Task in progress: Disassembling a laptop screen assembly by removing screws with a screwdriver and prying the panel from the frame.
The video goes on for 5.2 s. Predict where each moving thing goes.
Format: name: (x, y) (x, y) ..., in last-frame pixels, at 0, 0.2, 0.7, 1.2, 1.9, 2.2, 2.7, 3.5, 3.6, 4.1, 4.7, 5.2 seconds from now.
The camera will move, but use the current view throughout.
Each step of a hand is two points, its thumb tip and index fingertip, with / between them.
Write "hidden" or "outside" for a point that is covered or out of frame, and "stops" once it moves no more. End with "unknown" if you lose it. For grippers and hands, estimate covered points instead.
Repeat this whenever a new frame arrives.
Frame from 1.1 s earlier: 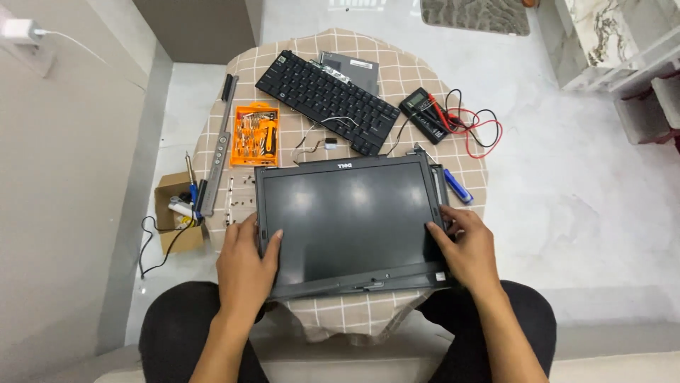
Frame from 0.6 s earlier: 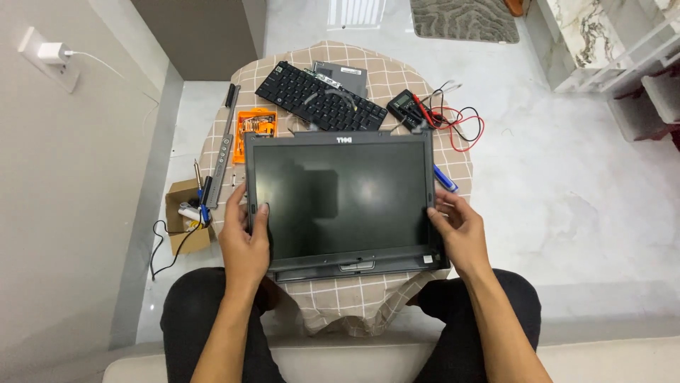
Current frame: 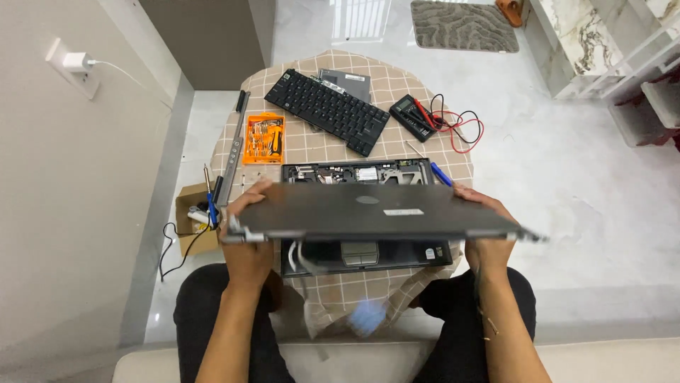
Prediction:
gray Dell laptop screen assembly: (370, 211) (364, 210) (361, 211) (325, 214) (317, 227) (315, 227) (316, 236) (316, 226) (324, 222) (389, 182) (437, 171) (444, 159)
left hand: (266, 201)/(264, 197) (282, 211)/(264, 179) (220, 226)/(252, 186) (263, 262)/(264, 207) (310, 278)/(275, 206) (310, 278)/(274, 208) (312, 283)/(267, 220) (344, 290)/(287, 202) (358, 282)/(326, 200) (427, 275)/(406, 174) (488, 270)/(456, 171) (473, 267)/(480, 173)
right hand: (453, 204)/(463, 199) (450, 204)/(460, 201) (434, 209)/(442, 203) (470, 209)/(481, 196) (333, 316)/(344, 325) (336, 332)/(345, 302) (346, 318)/(331, 303) (383, 316)/(362, 285) (389, 308)/(366, 276) (422, 279)/(438, 235) (465, 275)/(467, 252) (471, 255)/(484, 236)

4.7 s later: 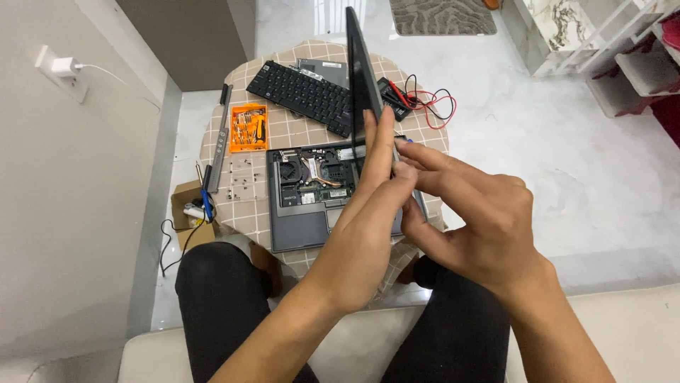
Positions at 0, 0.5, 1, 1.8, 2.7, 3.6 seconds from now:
gray Dell laptop screen assembly: (370, 106) (377, 97) (383, 97) (393, 93) (409, 114) (343, 177)
left hand: (404, 172)/(389, 108) (404, 183)/(407, 106) (405, 183)/(407, 119) (418, 175)/(406, 97) (391, 166)/(403, 91) (249, 216)/(245, 203)
right hand: (410, 203)/(405, 179) (414, 186)/(420, 164) (414, 184)/(420, 158) (408, 170)/(418, 164) (409, 170)/(415, 199) (464, 236)/(432, 197)

